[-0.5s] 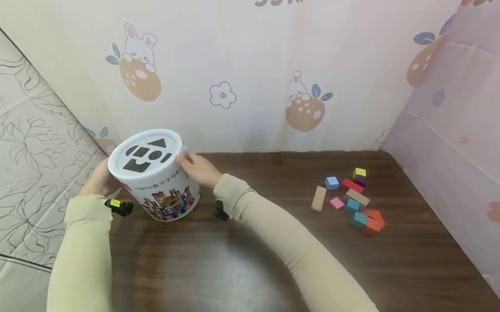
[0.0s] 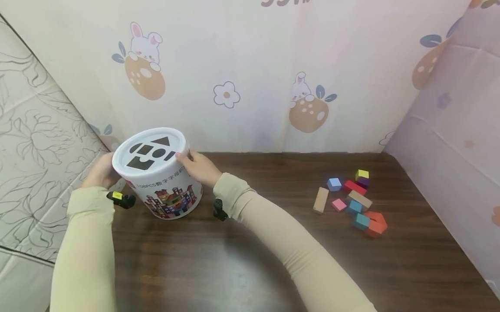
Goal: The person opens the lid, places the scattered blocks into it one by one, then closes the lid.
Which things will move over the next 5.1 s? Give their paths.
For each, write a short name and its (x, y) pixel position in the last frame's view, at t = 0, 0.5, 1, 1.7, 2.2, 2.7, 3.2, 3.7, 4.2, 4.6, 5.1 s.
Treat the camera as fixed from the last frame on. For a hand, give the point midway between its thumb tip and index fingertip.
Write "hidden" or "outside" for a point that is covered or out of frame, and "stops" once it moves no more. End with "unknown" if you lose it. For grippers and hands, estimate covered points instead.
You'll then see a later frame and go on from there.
white toy block bucket: (162, 182) (161, 181) (161, 181) (162, 181) (174, 177) (210, 172) (248, 192) (265, 215) (265, 219) stops
white shape-sorter lid: (149, 151) (150, 150) (149, 151) (150, 151) (166, 146) (203, 141) (245, 159) (266, 178) (268, 182) stops

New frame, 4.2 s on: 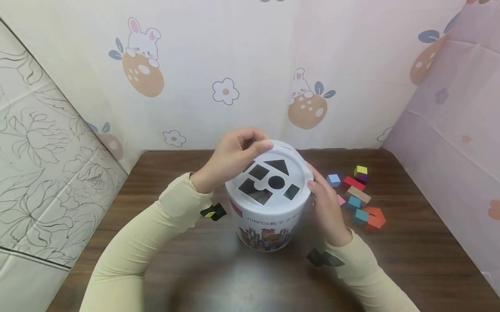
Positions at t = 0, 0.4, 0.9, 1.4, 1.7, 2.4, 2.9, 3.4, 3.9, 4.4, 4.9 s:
left hand: (279, 147) (264, 147) (249, 140) (252, 148) (254, 161) (251, 170) (240, 147) (269, 189) (277, 216) (284, 214) (286, 210)

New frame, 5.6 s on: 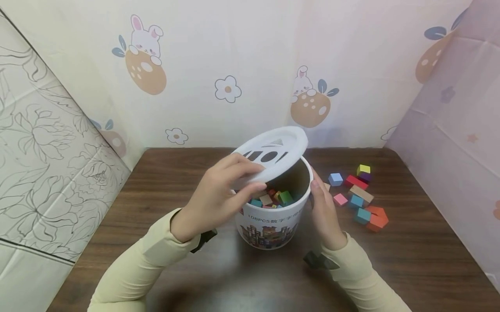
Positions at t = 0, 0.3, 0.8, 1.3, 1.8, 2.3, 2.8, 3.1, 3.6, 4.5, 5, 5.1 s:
white shape-sorter lid: (266, 156) (245, 139) (203, 154) (190, 173) (189, 181) (195, 186) (196, 193) (195, 194) stops
left hand: (272, 182) (242, 163) (191, 151) (177, 165) (174, 170) (174, 180) (176, 190) (176, 194) (174, 196) (182, 168) (225, 168) (232, 171)

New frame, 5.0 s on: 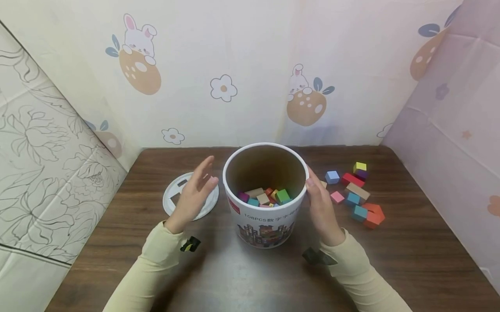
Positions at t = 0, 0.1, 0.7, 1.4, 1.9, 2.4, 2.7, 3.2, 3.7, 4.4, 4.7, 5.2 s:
long plain wooden block: (323, 185) (323, 185) (323, 185) (323, 185) (323, 185) (318, 196) (318, 195) (318, 196) (319, 183) (307, 146) (282, 150) (255, 178)
left hand: (221, 168) (228, 171) (241, 168) stops
right hand: (310, 171) (310, 171) (310, 171) (316, 166) (329, 161) (327, 182) (326, 190) (325, 192) (323, 172) (309, 138) (283, 142) (259, 179)

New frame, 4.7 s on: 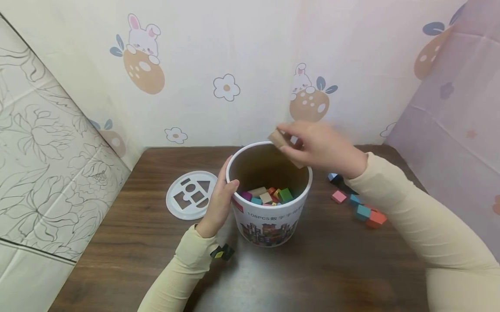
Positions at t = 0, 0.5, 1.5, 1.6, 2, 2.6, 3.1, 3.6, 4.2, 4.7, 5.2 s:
long plain wooden block: (286, 148) (259, 176) (262, 193) stops
light blue cube: (333, 177) (333, 177) (333, 177) (333, 177) (333, 177) (333, 177) (333, 177) (333, 169) (321, 144) (296, 140) (268, 175)
right hand: (286, 141) (262, 178) (281, 158) (290, 149) (319, 146) (338, 170) (341, 174) (341, 167) (328, 145) (304, 141) (275, 177)

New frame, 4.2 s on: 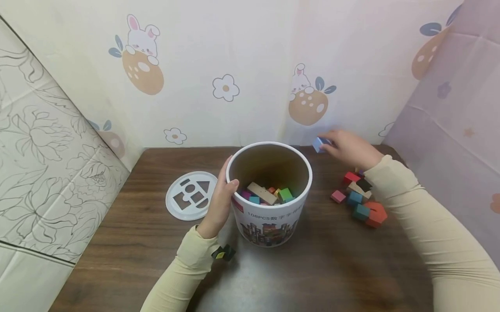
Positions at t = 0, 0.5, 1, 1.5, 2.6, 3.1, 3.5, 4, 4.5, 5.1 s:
light blue cube: (320, 144) (296, 140) (268, 175) (261, 201) stops
small pink block: (338, 196) (338, 196) (338, 196) (338, 196) (338, 196) (338, 196) (336, 196) (334, 192) (325, 171) (306, 149)
right hand: (327, 145) (303, 141) (275, 177) (271, 186) (335, 165) (340, 184) (339, 195) (339, 195) (331, 175) (311, 152)

